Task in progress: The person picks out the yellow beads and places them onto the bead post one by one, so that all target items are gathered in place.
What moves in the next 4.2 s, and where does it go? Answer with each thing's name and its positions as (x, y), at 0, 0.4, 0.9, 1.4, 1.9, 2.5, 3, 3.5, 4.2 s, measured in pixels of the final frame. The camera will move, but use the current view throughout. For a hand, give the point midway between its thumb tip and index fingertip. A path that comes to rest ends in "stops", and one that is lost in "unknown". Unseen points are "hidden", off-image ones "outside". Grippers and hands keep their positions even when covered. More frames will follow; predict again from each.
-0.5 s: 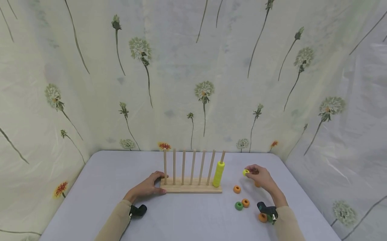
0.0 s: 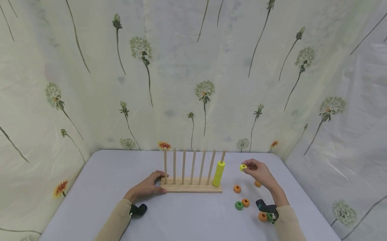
yellow bead: (243, 167) (241, 163) (238, 155) (234, 148) (230, 147) (227, 146) (225, 148) (223, 154) (222, 161)
right hand: (248, 165) (246, 162) (243, 154) (240, 148) (236, 146) (232, 146) stops

